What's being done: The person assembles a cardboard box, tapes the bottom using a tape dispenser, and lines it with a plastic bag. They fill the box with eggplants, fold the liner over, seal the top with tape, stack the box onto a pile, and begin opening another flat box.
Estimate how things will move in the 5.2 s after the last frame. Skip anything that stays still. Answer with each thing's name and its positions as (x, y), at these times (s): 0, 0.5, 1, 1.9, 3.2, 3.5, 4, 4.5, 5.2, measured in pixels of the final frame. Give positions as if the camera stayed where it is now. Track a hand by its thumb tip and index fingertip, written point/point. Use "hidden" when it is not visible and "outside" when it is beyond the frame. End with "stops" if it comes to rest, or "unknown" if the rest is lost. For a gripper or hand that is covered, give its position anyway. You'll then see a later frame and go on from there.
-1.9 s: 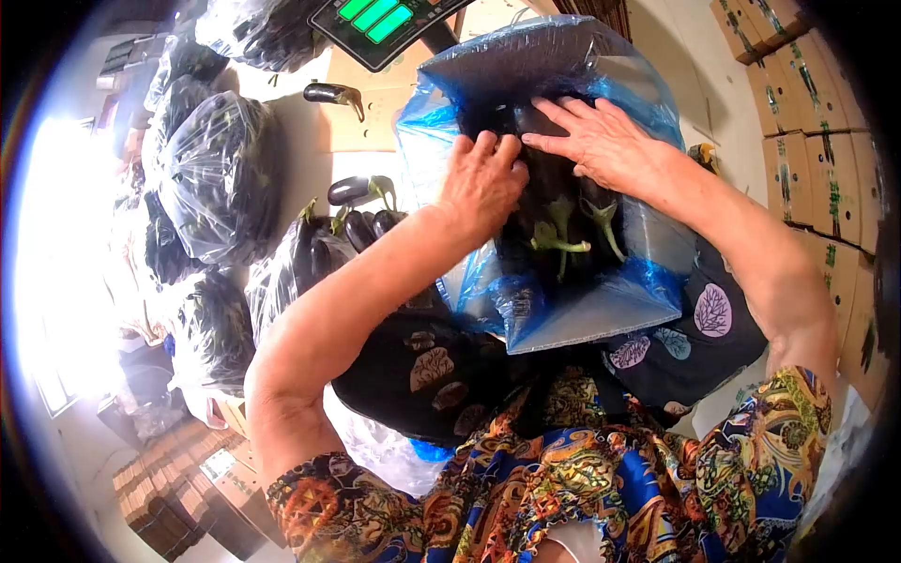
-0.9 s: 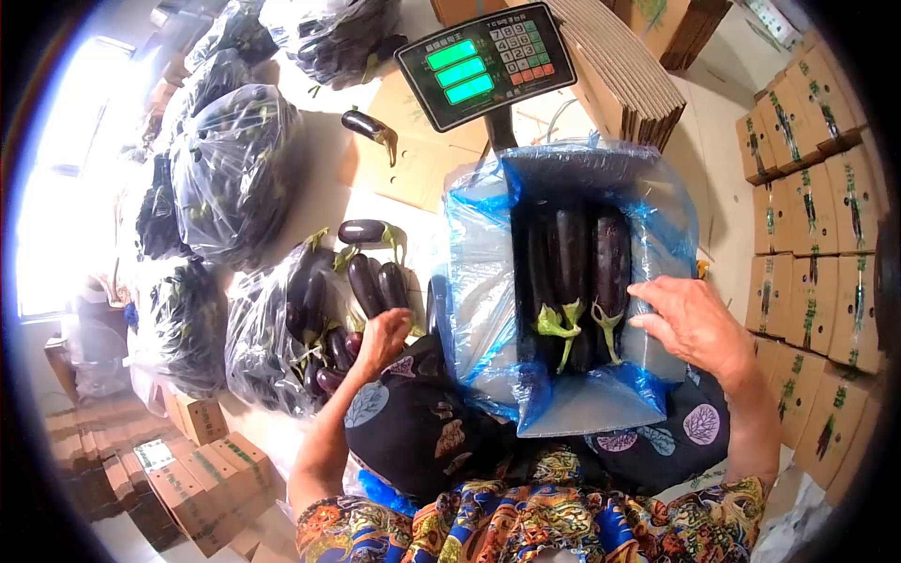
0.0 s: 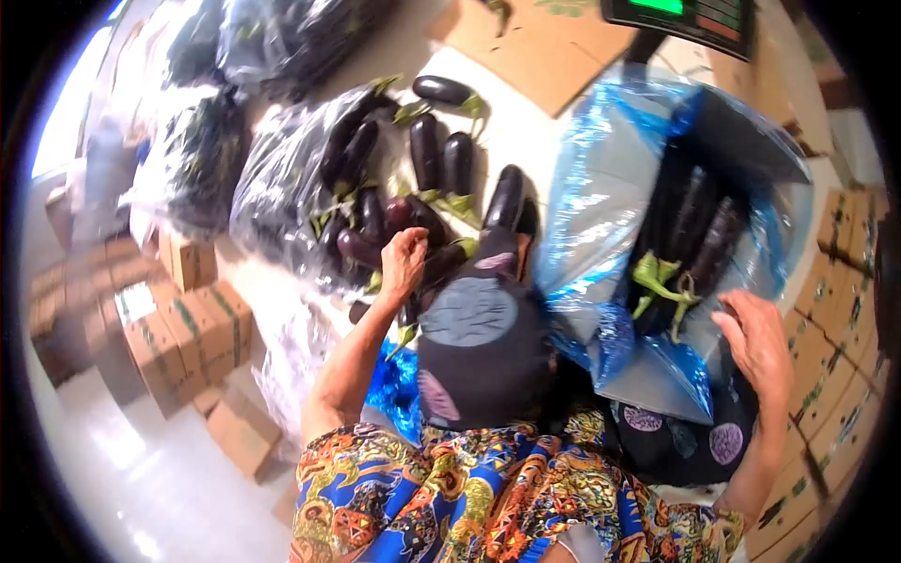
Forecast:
plump dark eggplant: (459, 165) (459, 165) (478, 138) (675, 351) (639, 330) (642, 337) (495, 141) (485, 158) (485, 158)
curved purple eggplant: (360, 249) (360, 249) (360, 249) (360, 249) (360, 249) (360, 249) (360, 249) (375, 266) (384, 220)
left hand: (423, 240)/(424, 232) (465, 196)/(448, 178) (478, 159)/(457, 130) (697, 385)/(678, 324) (573, 334)/(610, 296) (615, 342)/(627, 326) (270, 96)/(296, 103) (382, 248)/(379, 227) (362, 196)/(356, 182)
right hand: (720, 320)/(729, 302) (679, 340)/(689, 327) (657, 349)/(665, 320) (741, 360)/(746, 334) (690, 364)/(701, 339) (676, 364)/(678, 315) (696, 355)/(699, 317) (687, 346)/(686, 318) (684, 344)/(679, 321)

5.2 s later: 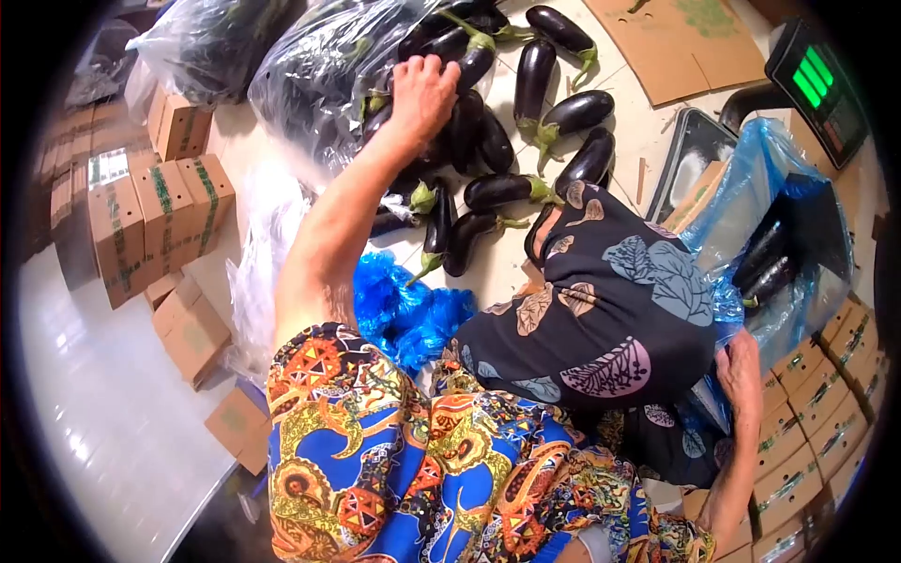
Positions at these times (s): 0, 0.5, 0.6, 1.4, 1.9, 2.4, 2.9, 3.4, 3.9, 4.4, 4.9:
blue plastic liner bag: (763, 251) (763, 251) (763, 251) (763, 251) (763, 251) (763, 251) (763, 251) (763, 251) (763, 251) (763, 251) (743, 278)
dark eggplant with long green stem: (500, 190) (507, 197) (497, 190) (762, 363) (721, 324) (715, 325) (720, 324) (726, 335) (732, 335) (720, 329) (757, 354)
left hand: (450, 90)/(453, 72) (501, 211)/(508, 181) (498, 206)/(503, 182) (749, 379)/(771, 330) (707, 329)/(741, 291) (693, 327)/(734, 305) (716, 300)/(725, 295) (717, 311)/(725, 319) (737, 306)/(750, 311) (721, 302)/(726, 290) (819, 264)/(838, 253)
right hand: (722, 347)/(724, 325) (726, 362)/(739, 340) (733, 363)/(745, 342) (769, 370)/(777, 355) (751, 373)/(761, 367) (750, 364)/(760, 361) (755, 360)/(765, 350) (739, 340)/(749, 328) (737, 337)/(744, 318) (770, 338)/(776, 334) (852, 280)/(850, 270)

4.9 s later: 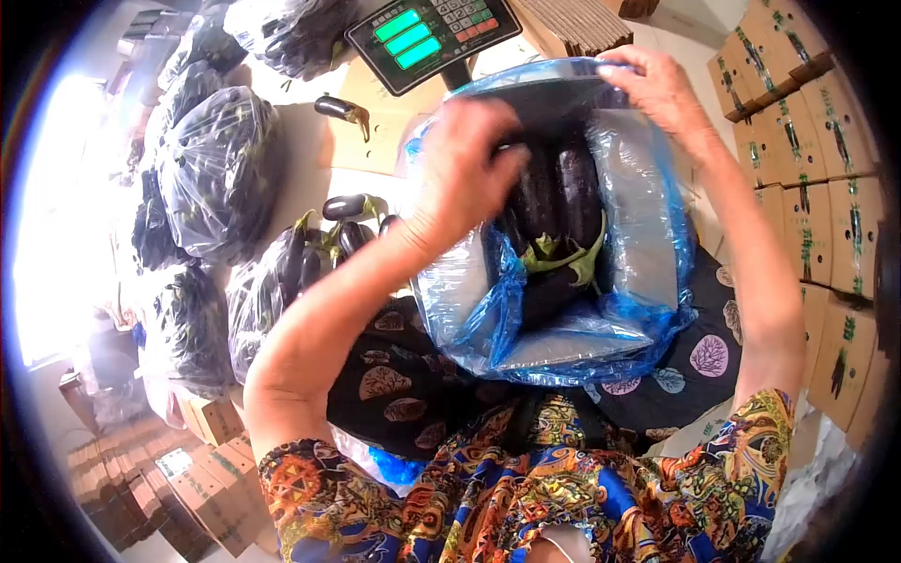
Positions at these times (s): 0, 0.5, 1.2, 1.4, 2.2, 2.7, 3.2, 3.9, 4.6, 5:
cardboard box with green print: (552, 225) (552, 225) (552, 225) (552, 225) (552, 225) (552, 225) (552, 231) (545, 241) (537, 237) (527, 232)
blue plastic liner bag: (552, 225) (539, 264) (578, 292) (586, 300) (569, 250) (543, 229) (550, 234) (556, 255) stops
left hand: (518, 153)/(511, 119) (440, 293)/(449, 288) (504, 338)/(478, 294) (495, 351)/(493, 354) (551, 269)/(565, 222) (525, 155)/(520, 147) (499, 120)/(520, 91) (545, 261)/(533, 171) (523, 272)/(537, 190) (446, 184)/(436, 176)
right hand: (601, 74)/(600, 69) (633, 293)/(639, 287) (652, 321)/(653, 302) (656, 345)/(660, 353) (597, 263)/(597, 240) (546, 241)/(544, 217) (501, 209)/(505, 207) (585, 332)/(594, 314) (579, 240)/(600, 205) (545, 237)/(560, 191)

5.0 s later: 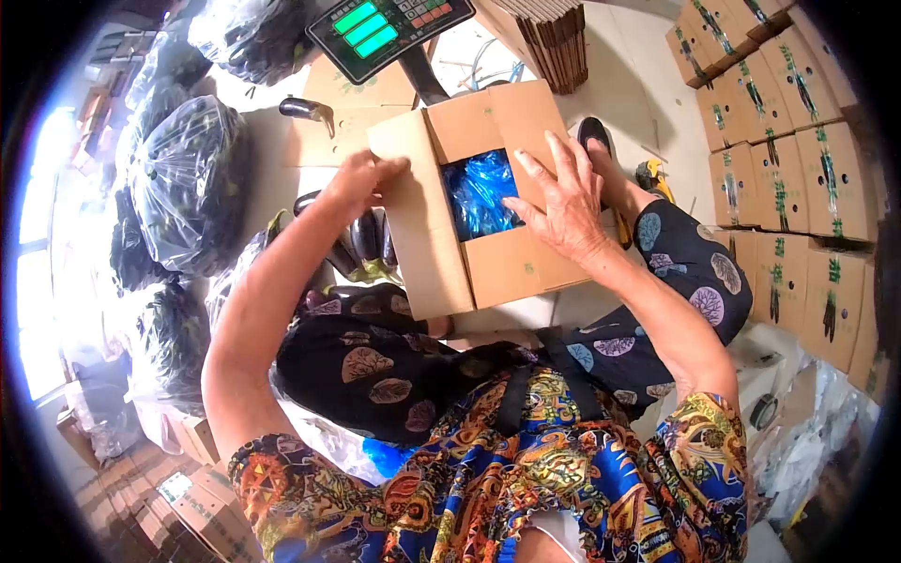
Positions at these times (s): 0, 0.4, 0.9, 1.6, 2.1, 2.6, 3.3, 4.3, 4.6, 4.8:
cardboard box with green print: (493, 197) (521, 181) (522, 179) (526, 178) (533, 166) (518, 181) (502, 169) (478, 168) stops
yellow tape dispenser: (653, 177) (653, 177) (653, 177) (653, 177) (651, 212) (706, 159) (520, 127) (485, 135) (479, 144) (528, 149)
left hand: (409, 161)/(399, 157) (461, 92)/(449, 88) (506, 112)/(506, 78) (524, 93)/(517, 76) (526, 90)/(517, 80) (511, 90)/(517, 83) (450, 57)/(467, 61) (438, 129)/(449, 138) (410, 140)/(421, 151) (374, 164)/(381, 174)
right hand: (512, 202)/(522, 155) (533, 175)/(542, 140) (541, 162)/(562, 122) (605, 135)/(603, 102) (653, 211)/(668, 204) (719, 157)/(705, 140) (527, 164)/(532, 106) (508, 165)/(495, 109) (505, 172)/(494, 116) (551, 172)/(540, 120)

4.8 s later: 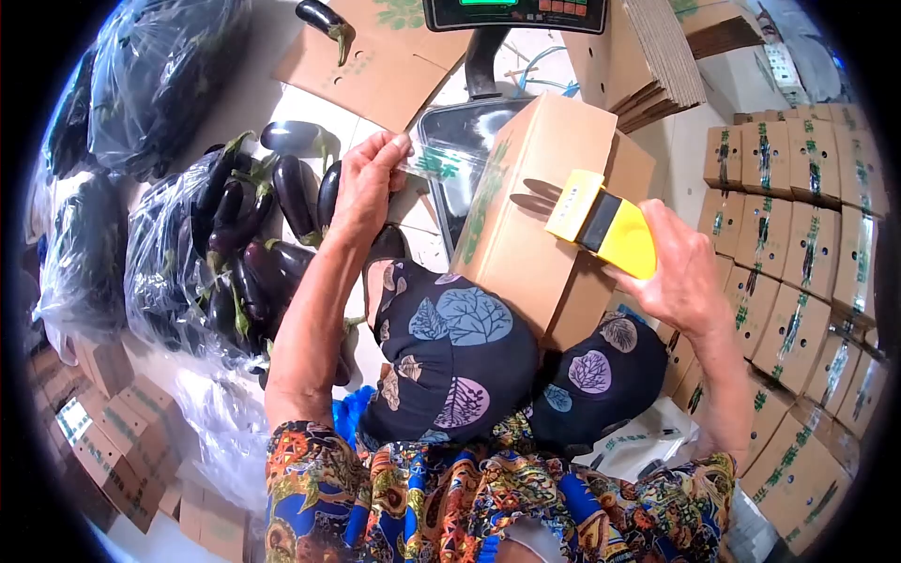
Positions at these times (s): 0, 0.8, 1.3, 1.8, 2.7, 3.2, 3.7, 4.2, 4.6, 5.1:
cardboard box with green print: (552, 225) (553, 225) (572, 224) (574, 232) (552, 229) (560, 215) (535, 202) (540, 200) (564, 231) (571, 211)
yellow tape dispenser: (601, 225) (591, 220) (597, 224) (608, 231) (628, 269) (599, 214) (601, 218) (597, 258) (642, 287) (620, 204)
left hand: (410, 140)/(412, 156) (485, 184)/(473, 184) (550, 124)/(543, 88) (610, 165)/(598, 128) (521, 183)/(527, 184) (488, 120)/(506, 137) (505, 126)/(493, 115) (489, 122)/(481, 141) (519, 146)/(531, 169) (567, 120)/(540, 88)
right hand: (617, 267)/(642, 217) (615, 253)/(632, 212) (623, 260)/(639, 219) (630, 265)/(644, 221) (618, 289)/(642, 261) (613, 253)/(630, 220) (607, 251)/(629, 216) (588, 281)/(613, 253) (641, 309)/(666, 281) (608, 236)/(635, 197)

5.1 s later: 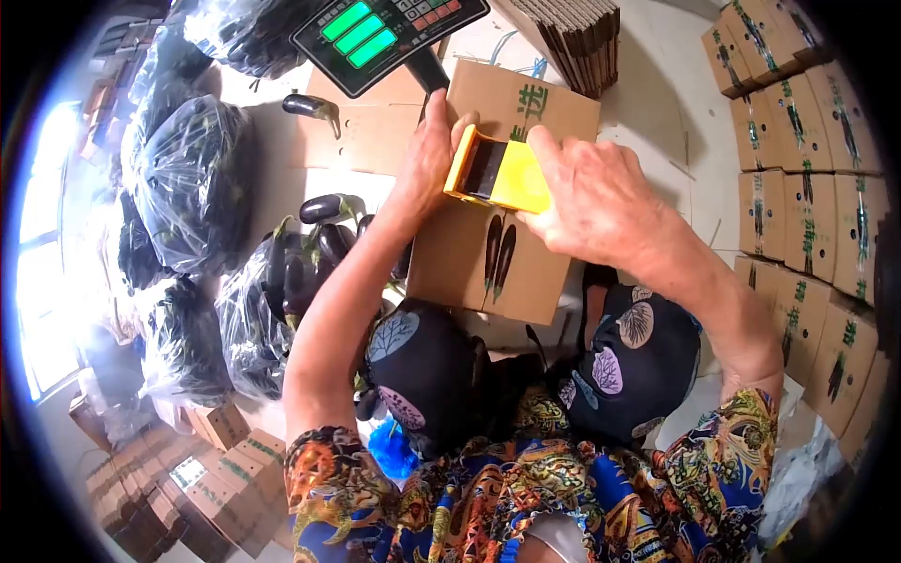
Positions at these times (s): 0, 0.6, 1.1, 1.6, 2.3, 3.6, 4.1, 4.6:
cardboard box with green print: (504, 194) (483, 190) (490, 188) (516, 194) (516, 234) (498, 225) stops
plump dark eggplant: (367, 235) (367, 235) (367, 235) (367, 235) (367, 235) (360, 256) (308, 278) (308, 278)
yellow tape dispenser: (498, 172) (613, 215) (604, 228) (673, 220) (608, 194) (708, 209) (560, 235) (563, 223)
left hand: (471, 114)/(449, 96) (427, 114)/(419, 110) (427, 118)/(419, 110) (511, 138)/(499, 90) (438, 236)/(463, 245) (398, 283)/(374, 256) (468, 197)/(510, 208) (478, 199)/(500, 217)
right hand: (537, 203)/(549, 151) (616, 242)/(638, 206) (622, 252)/(631, 225) (664, 216)/(666, 199) (603, 174)/(588, 164) (733, 232)/(711, 184) (573, 286)/(589, 213) (575, 268)/(585, 199)

